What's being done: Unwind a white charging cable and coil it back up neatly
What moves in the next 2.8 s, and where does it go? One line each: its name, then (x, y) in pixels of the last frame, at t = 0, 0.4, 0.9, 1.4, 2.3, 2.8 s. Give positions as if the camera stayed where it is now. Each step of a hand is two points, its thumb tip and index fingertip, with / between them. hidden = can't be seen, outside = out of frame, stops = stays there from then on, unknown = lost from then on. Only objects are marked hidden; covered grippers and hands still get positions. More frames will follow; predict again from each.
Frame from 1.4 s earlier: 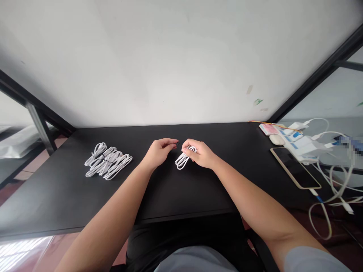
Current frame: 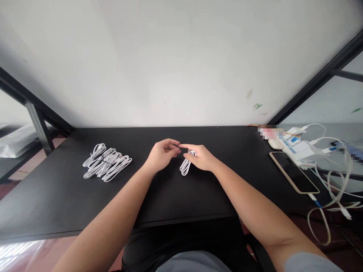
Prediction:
coiled white charging cable: (188, 161) (189, 156) (190, 146) (187, 146) (187, 151) (188, 149)
small black twist tie: (178, 146) (179, 146) hidden hidden (187, 152) hidden
left hand: (181, 149)/(179, 145) (182, 148)/(179, 146) (185, 151)/(181, 153) (188, 154)/(182, 159) (189, 158)/(189, 147) (189, 155)/(190, 149)
right hand: (186, 155)/(178, 147) (188, 149)/(183, 143) (189, 143)/(192, 145) (185, 146)/(192, 146) (186, 149)/(193, 148) (187, 145)/(193, 146)

